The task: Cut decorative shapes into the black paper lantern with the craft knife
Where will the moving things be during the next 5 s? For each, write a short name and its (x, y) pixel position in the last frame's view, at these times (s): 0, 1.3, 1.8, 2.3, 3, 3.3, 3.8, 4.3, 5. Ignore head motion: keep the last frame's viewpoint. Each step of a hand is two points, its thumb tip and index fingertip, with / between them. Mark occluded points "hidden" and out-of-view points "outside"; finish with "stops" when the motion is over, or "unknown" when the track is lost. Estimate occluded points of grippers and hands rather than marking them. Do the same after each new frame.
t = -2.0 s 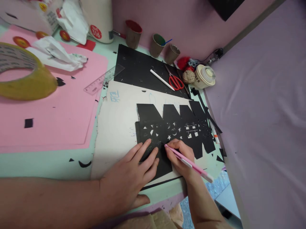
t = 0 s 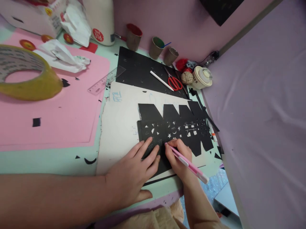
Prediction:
pink craft knife: (186, 163) (187, 158) (187, 158) (187, 156) (189, 156) (190, 156) (188, 157) (187, 156) (190, 157)

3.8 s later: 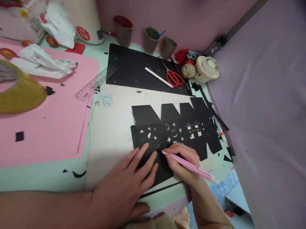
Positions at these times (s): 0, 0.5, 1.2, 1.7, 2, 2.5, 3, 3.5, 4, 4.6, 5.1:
pink craft knife: (189, 167) (188, 166) (191, 166) (198, 169) (195, 179) (187, 180) stops
right hand: (168, 155)/(164, 154) (167, 155)/(164, 154) (168, 154)/(167, 155) (172, 152)/(172, 151) (172, 154)/(171, 157) (167, 156)/(167, 160) (166, 156)/(166, 159) (165, 157)/(166, 163) stops

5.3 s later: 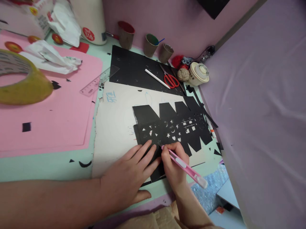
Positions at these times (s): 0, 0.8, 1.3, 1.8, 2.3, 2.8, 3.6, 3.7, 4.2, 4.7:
pink craft knife: (184, 166) (184, 166) (176, 176) (176, 177) (178, 174) (178, 176) (179, 175) (184, 174) (188, 159) (186, 158)

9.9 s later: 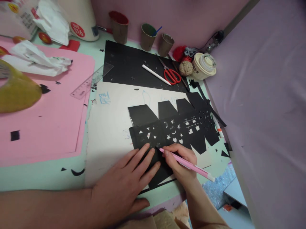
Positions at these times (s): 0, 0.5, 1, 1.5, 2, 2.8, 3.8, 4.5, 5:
pink craft knife: (186, 165) (188, 166) (197, 162) (187, 160) (185, 161) (184, 165) (184, 164) (184, 168) (183, 168)
right hand: (166, 151)/(163, 152) (167, 151)/(165, 155) (175, 147)/(173, 144) (166, 147)/(166, 148) (165, 147)/(164, 148) (164, 149)/(163, 150) stops

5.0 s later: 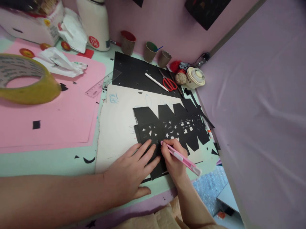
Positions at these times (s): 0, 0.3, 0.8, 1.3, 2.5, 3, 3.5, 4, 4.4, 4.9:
pink craft knife: (180, 158) (188, 150) (183, 134) (182, 135) (188, 139) (185, 152) (183, 152) (183, 153) (183, 153) (182, 143)
right hand: (164, 143)/(162, 145) (170, 140)/(169, 139) (165, 135)/(165, 133) (166, 139)/(171, 139) (169, 136)/(170, 137) (167, 142)/(167, 142) (165, 141)/(163, 143) (165, 142)/(163, 145) (164, 142)/(164, 144) (165, 141)/(165, 140)

